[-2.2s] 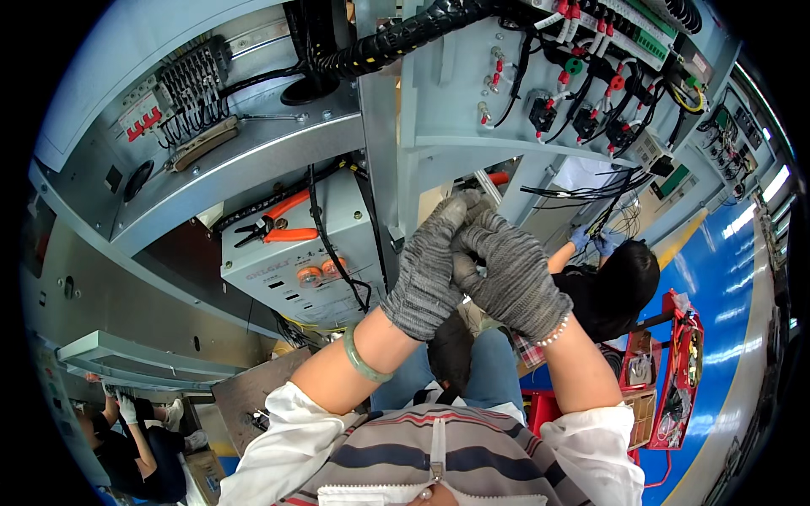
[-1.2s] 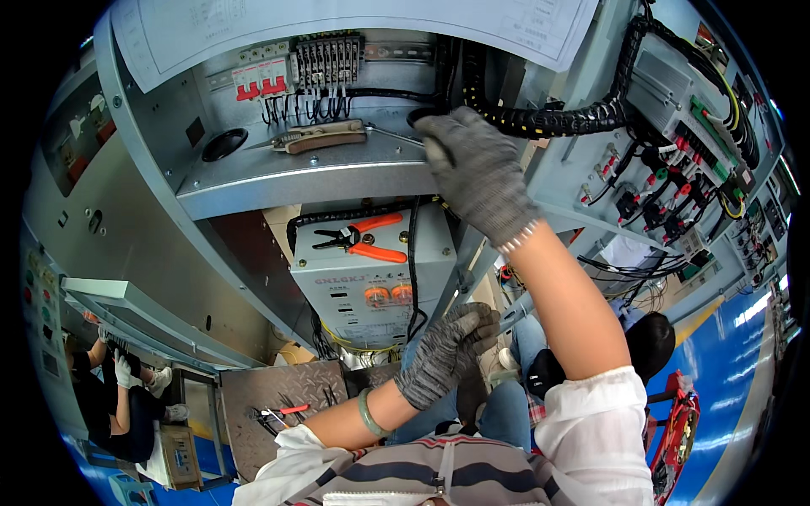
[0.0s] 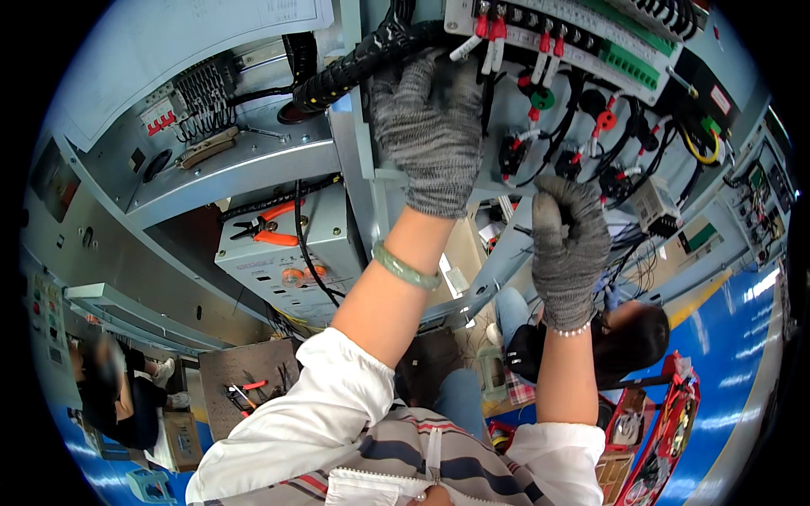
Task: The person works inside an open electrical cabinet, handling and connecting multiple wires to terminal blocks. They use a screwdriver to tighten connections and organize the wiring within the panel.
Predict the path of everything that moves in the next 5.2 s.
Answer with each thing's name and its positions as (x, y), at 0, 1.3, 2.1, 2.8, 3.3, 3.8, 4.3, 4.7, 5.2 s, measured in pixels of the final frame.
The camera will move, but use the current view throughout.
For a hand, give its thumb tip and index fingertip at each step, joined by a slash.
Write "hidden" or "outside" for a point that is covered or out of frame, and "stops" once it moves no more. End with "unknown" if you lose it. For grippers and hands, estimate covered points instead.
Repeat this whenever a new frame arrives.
left hand: (468, 71)/(441, 59) (482, 79)/(458, 61) (475, 65)/(456, 64) (483, 69)/(456, 60) stops
right hand: (537, 199)/(542, 182) (555, 282)/(546, 268) (566, 281)/(558, 272) (568, 301)/(562, 292) (562, 310)/(557, 303) (556, 322)/(548, 313) (555, 325)/(545, 316) (551, 330)/(541, 321) (551, 336)/(541, 327)

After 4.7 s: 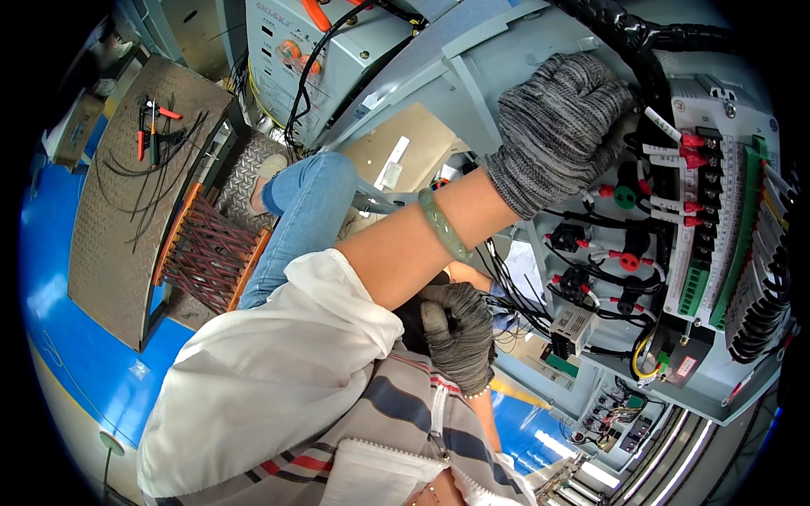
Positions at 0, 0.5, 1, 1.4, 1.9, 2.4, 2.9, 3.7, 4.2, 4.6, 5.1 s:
left hand: (623, 126)/(628, 103) (622, 131)/(629, 106) (624, 130)/(625, 106) (625, 128)/(626, 103) (627, 128)/(623, 108) (622, 124)/(615, 100) (626, 139)/(623, 109) (625, 127)/(627, 100) (627, 129)/(625, 103) (631, 128)/(616, 109) (624, 116)/(608, 96)
right hand: (425, 305)/(426, 292) (420, 309)/(421, 294) (418, 307)/(417, 292) (415, 307)/(415, 292) (439, 295)/(441, 281) (612, 185)/(567, 179) (567, 161)/(584, 155) (611, 182)/(598, 151) (624, 175)/(606, 123) (633, 181)/(604, 130) (619, 162)/(580, 131)

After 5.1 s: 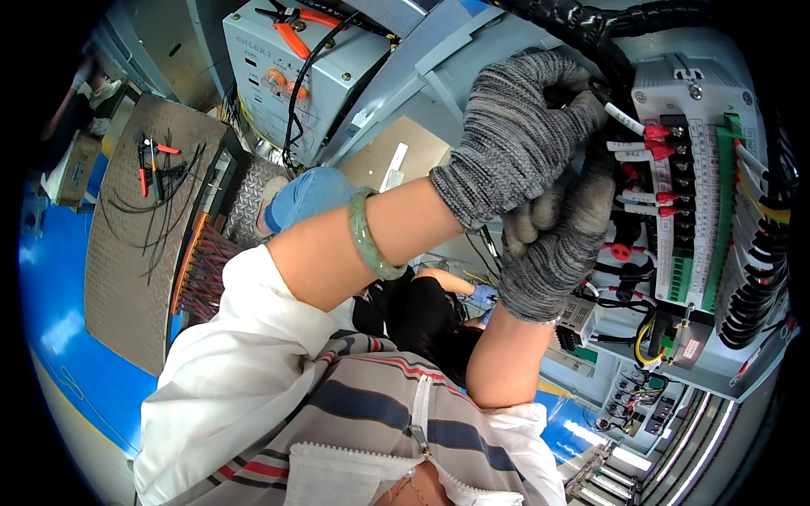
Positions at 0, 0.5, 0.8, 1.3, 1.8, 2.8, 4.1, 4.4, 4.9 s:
black wire with red terminal and white label: hidden hidden hidden hidden hidden (609, 179) (570, 117) (564, 118) (571, 126)
left hand: (600, 108)/(583, 89) (595, 104)/(577, 95) (589, 101)/(576, 93) (565, 113)/(564, 95) (505, 137)/(510, 107) (430, 122)/(438, 114) (518, 113)/(532, 105) (531, 110)/(539, 101) (542, 123)/(553, 112)
right hand: (599, 155)/(557, 129) (557, 158)/(570, 137) (534, 166)/(549, 121) (504, 166)/(541, 132) (456, 176)/(492, 149) (610, 182)/(608, 146) (597, 152)/(597, 130) stops

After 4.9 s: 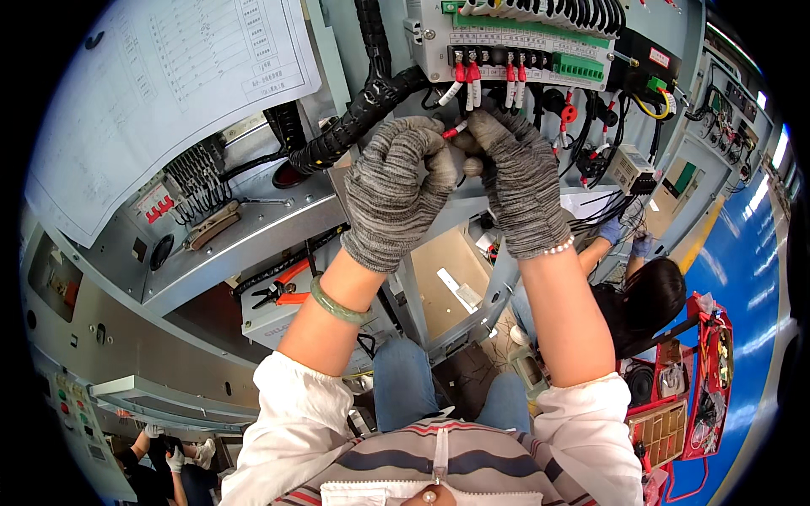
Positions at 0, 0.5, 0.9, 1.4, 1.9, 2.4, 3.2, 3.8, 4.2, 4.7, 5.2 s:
black wire with red terminal and white label: (453, 130) (452, 121) (447, 117) (447, 130) (448, 110) (443, 98) (441, 105) (458, 100) (507, 100) hidden hidden
left hand: (445, 153)/(437, 142) (445, 131)/(432, 121) (439, 124)/(430, 126) (437, 140)/(427, 128) (440, 114)/(434, 117) (440, 110)/(437, 108) (437, 113)/(426, 113) (450, 108)/(437, 106) (466, 117)/(453, 112) (460, 133)/(445, 127) (465, 138)/(456, 129)
right hand: (473, 113)/(462, 106) (457, 131)/(473, 106) (464, 130)/(469, 111) (462, 139)/(459, 119) (458, 120)/(474, 101) (473, 114)/(486, 97) (455, 142)/(469, 112) (469, 115)/(469, 108) (513, 113)/(506, 107) (497, 110)/(494, 100) (481, 116)/(490, 93)

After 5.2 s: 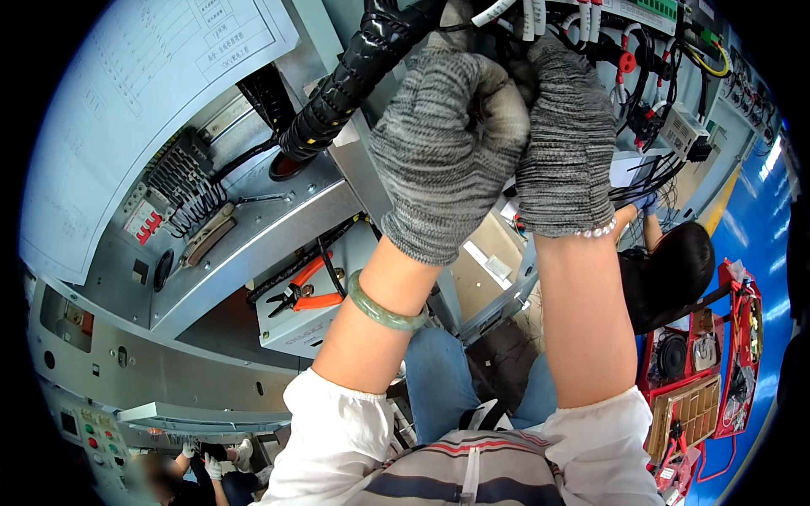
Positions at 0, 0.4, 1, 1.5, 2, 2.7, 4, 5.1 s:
left hand: (511, 91)/(498, 79) (509, 90)/(499, 73) (508, 87)/(492, 79) (523, 100)/(501, 85) (519, 99)/(499, 90) (518, 110)/(504, 96) (516, 109)/(500, 100) (483, 112)/(467, 103)
right hand: (521, 67)/(525, 41) (550, 87)/(550, 54) (499, 114)/(512, 60) (509, 65)/(529, 23) (503, 62)/(522, 38) (508, 51)/(521, 31) (492, 41)/(511, 26) (490, 47)/(534, 30)

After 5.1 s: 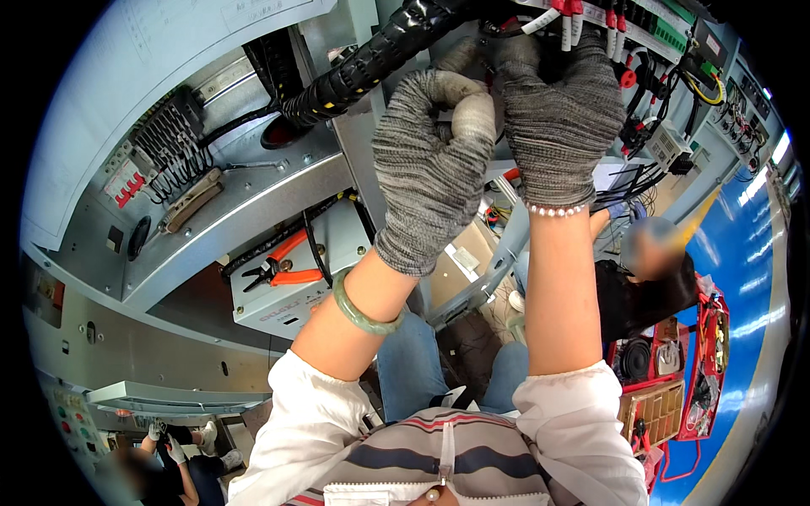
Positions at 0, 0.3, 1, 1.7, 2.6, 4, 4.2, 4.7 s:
black wire with red terminal and white label: (505, 25) (510, 24) (501, 22) (495, 21) hidden hidden hidden (483, 23)
left hand: (491, 103)/(476, 94) (503, 100)/(488, 89) (518, 101)/(500, 91) (511, 100)/(495, 90) (519, 107)/(510, 88) (494, 95)/(486, 64) (492, 88)/(484, 59) (486, 90)/(479, 71)
right hand: (503, 45)/(546, 36) (503, 35)/(551, 33) (512, 81)/(530, 49) (504, 67)/(524, 48) (528, 31)/(561, 32) (491, 24)/(521, 32) (488, 24)/(519, 35) (485, 22)/(509, 49)

